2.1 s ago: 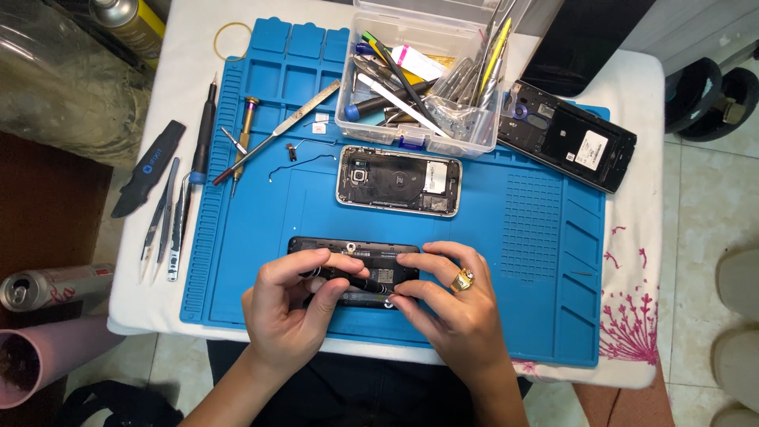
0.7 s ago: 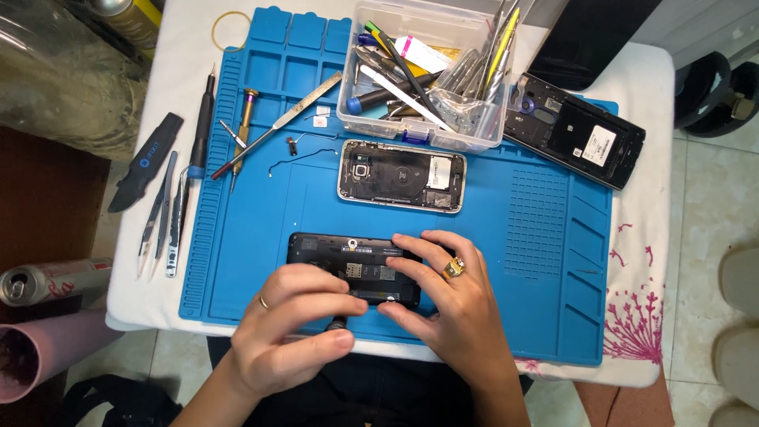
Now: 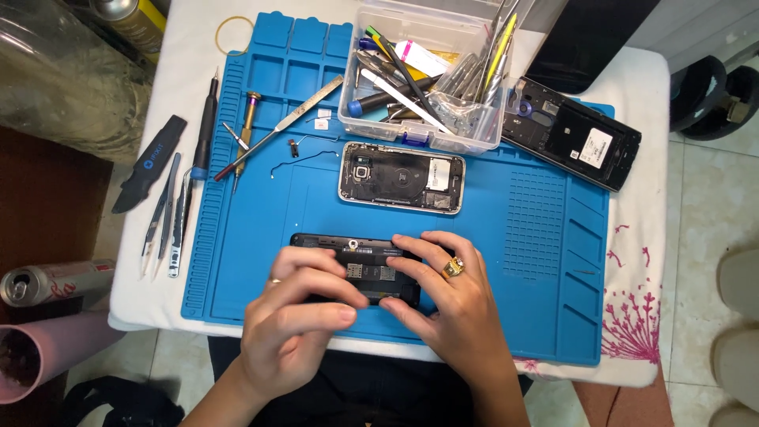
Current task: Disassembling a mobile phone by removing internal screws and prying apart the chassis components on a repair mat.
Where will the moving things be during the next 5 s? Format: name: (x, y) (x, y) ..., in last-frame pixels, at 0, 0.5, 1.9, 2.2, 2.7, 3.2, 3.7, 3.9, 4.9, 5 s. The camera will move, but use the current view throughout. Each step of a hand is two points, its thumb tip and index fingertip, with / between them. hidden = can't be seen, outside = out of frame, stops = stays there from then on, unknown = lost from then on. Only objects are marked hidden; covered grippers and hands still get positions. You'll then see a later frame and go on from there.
black phone with two round white stickers: (356, 269) (356, 269) (352, 272) (352, 272) (352, 272) (354, 275) (347, 279) (348, 280) (350, 280) (342, 280)
silver-edged dark phone with white label: (569, 134) (569, 134) (569, 134) (569, 134) (569, 134) (565, 135) (592, 182) (567, 192) (460, 275) (433, 270)
black precision screwdriver: hidden hidden (258, 203) (219, 205) (260, 227) (277, 233) (266, 240) (270, 242) (271, 253) (268, 255)
left hand: (337, 315)/(349, 315) (337, 310)/(354, 312) (261, 231)/(293, 221) (238, 227)/(264, 221) (309, 273)/(296, 230) (322, 287)/(311, 233) (295, 263)/(300, 242) (296, 263)/(302, 244) (294, 271)/(306, 252) (292, 273)/(308, 254)
right hand: (382, 298)/(391, 262) (382, 298)/(391, 262) (416, 262)/(419, 220) (411, 213)/(403, 177) (518, 188)/(534, 172) (554, 181)/(588, 105) (574, 233)/(631, 143) (557, 242)/(602, 153) (469, 282)/(461, 239) (445, 277)/(429, 221)

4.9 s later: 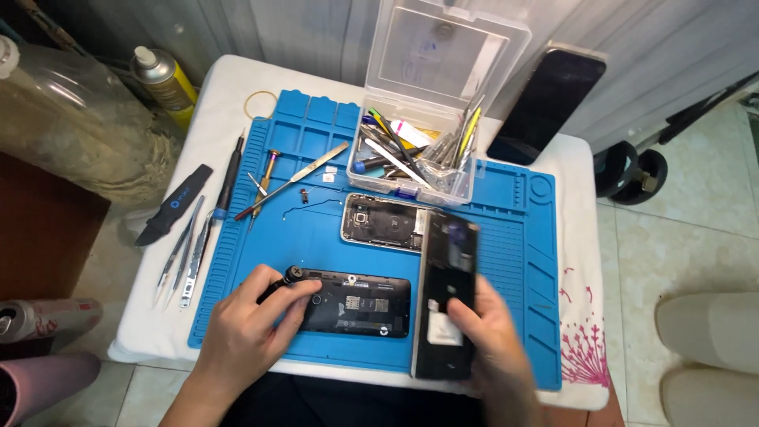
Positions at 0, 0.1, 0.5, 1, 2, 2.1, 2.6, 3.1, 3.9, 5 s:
black phone with two round white stickers: (352, 304) (347, 303) (350, 301) (334, 297) (349, 305) (349, 304) (316, 298) (306, 287) (529, 244) (528, 246)
silver-edged dark phone with white label: (446, 294) (430, 282) (415, 291) (394, 330) (494, 314) (485, 315) (434, 302) (382, 293) (382, 293) (384, 281)
black precision screwdriver: (283, 281) (282, 282) (281, 280) (267, 283) (305, 249) (309, 245) (244, 260) (205, 250) (247, 267) hidden
left hand: (302, 298)/(314, 280) (301, 299)/(317, 282) (301, 307)/(316, 276) (277, 290)/(241, 249) (322, 347)/(308, 278) (322, 351)/(301, 282) (276, 282)/(273, 267) (258, 275)/(239, 263) (275, 283)/(270, 251) (339, 270)/(336, 250)
right hand: (451, 306)/(442, 273) (433, 298)/(418, 255) (451, 281)/(391, 258) (403, 335)/(383, 314) (518, 304)/(508, 279) (504, 307)/(493, 283) (439, 293)/(431, 268) (350, 328)/(372, 255) (506, 261)/(541, 226) (367, 340)/(386, 283)

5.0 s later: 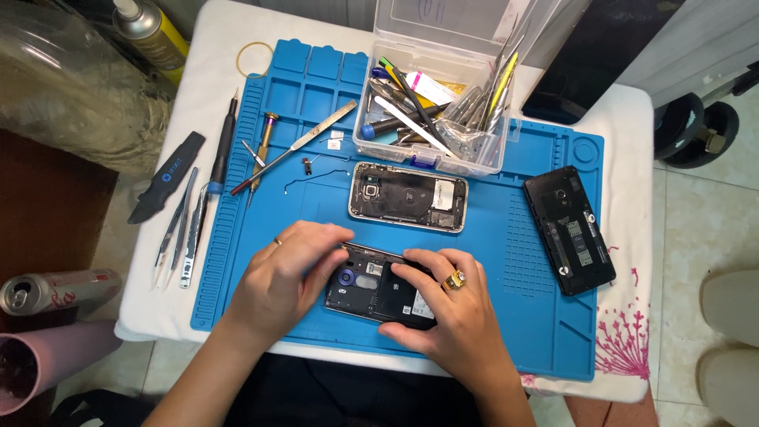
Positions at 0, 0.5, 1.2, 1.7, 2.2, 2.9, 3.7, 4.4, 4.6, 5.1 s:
black precision screwdriver: hidden (335, 245) (330, 243) (327, 241) (267, 199) (336, 257) (337, 303) (359, 312) hidden hidden
left hand: (344, 256)/(340, 235) (344, 254)/(338, 221) (339, 250)/(341, 225) (338, 253)/(322, 222) (293, 213)/(277, 194) (349, 279)/(321, 236) (352, 322)/(333, 278) (367, 325)/(355, 297) (374, 329)/(388, 319) (376, 320)/(382, 316)

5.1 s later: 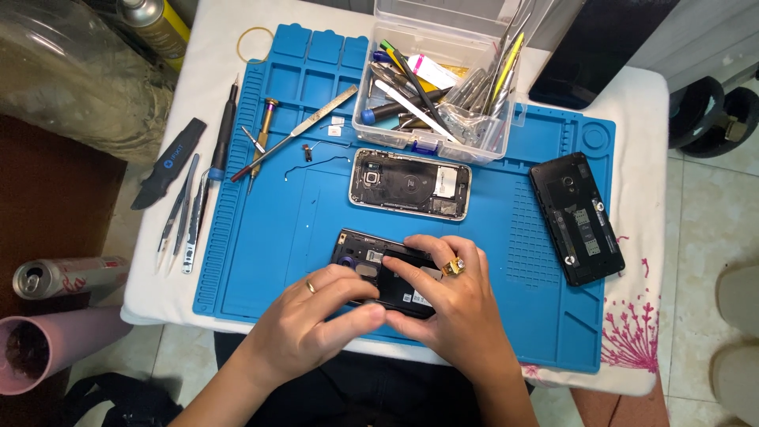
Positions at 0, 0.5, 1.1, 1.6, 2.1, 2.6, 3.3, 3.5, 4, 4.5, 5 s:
silver-edged dark phone with white label: (390, 274) (393, 273) (392, 273) (392, 273) (390, 274) (386, 276) (371, 274) (387, 277) (358, 269) (392, 275) (380, 279)
black precision screwdriver: hidden hidden hidden hidden hidden (261, 186) (287, 214) (385, 230) (440, 240) (415, 245) (411, 247)
left hand: (374, 308)/(379, 303) (378, 309)/(380, 301) (370, 313)/(378, 298) (368, 310)/(370, 296) (368, 307)/(361, 297) (289, 201)/(271, 176) (315, 236)/(296, 191) (407, 265)/(385, 190) (446, 263)/(452, 211) (419, 263)/(407, 209) (419, 277)/(404, 218)
right hand: (380, 309)/(388, 262) (375, 307)/(388, 262) (378, 309)/(388, 262) (377, 311)/(388, 262) (377, 314)/(388, 260) (378, 316)/(391, 263) (414, 312)/(442, 245) (415, 319)/(443, 247) (417, 317)/(457, 249) (431, 327)/(453, 255) (427, 317)/(455, 248)

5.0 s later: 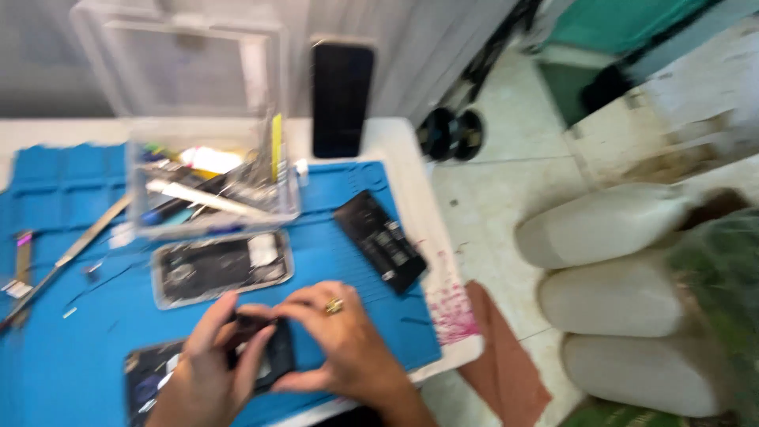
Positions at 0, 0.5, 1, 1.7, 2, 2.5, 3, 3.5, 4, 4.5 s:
black precision screwdriver: (245, 323) (267, 330) (258, 363) (255, 321) (256, 320) hidden hidden hidden hidden (198, 335)
left hand: (265, 347)/(227, 299) (280, 345)/(258, 314) (275, 373)/(251, 346) (267, 332)/(241, 309) (271, 328)/(246, 305) (286, 333)/(296, 313) (277, 321)/(282, 300) (270, 321)/(283, 304) (274, 323)/(275, 297) (228, 341)/(174, 302)
right hand: (272, 385)/(277, 310) (268, 385)/(277, 318) (269, 409)/(271, 312) (268, 403)/(279, 308) (268, 401)/(274, 309) (270, 397)/(286, 315) (272, 399)/(285, 312) (271, 401)/(282, 312) (270, 399)/(286, 319) (266, 404)/(280, 317)

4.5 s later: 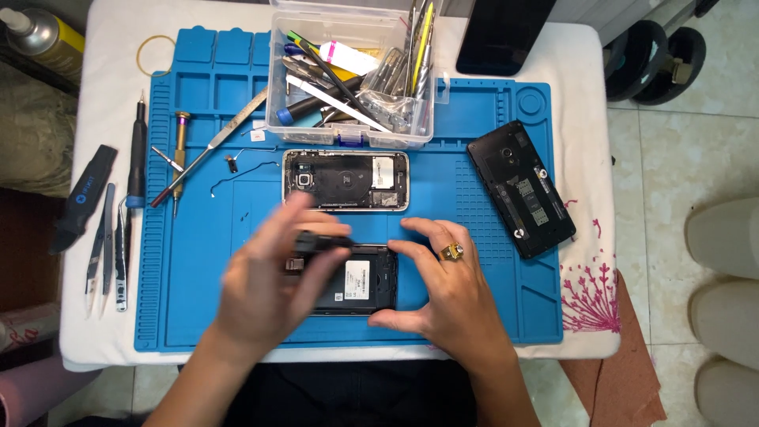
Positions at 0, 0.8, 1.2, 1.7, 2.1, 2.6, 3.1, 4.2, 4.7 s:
silver-edged dark phone with white label: (330, 279) (325, 276) (325, 280) (325, 282) (322, 286) (323, 282) (314, 302) (327, 286) (327, 286)
black precision screwdriver: (318, 243) (121, 234) (274, 276) (284, 266) (280, 271) (275, 277) hidden (118, 270) (141, 267)
black plastic phone midframe: hidden hidden (317, 283) (318, 285) (315, 289) (320, 284) (312, 291) (186, 256) (206, 266)
small blue camera lens cover: hidden hidden hidden hidden hidden hidden hidden (269, 283) (458, 208)
left hand: (343, 256)/(302, 204) (155, 234)/(125, 219) (300, 321)/(268, 242) (306, 323)/(276, 246) (303, 328)/(278, 248) (302, 324)/(288, 237) (301, 332)/(283, 253) (183, 328)/(112, 262) (194, 332)/(129, 260)
right hand: (365, 324)/(394, 245) (416, 292)/(374, 276) (384, 268)/(375, 276) (378, 277)/(370, 280) (378, 277)/(369, 285) (388, 350)/(375, 290) (348, 353)/(352, 303) (287, 286)/(282, 269) (474, 219)/(475, 219)

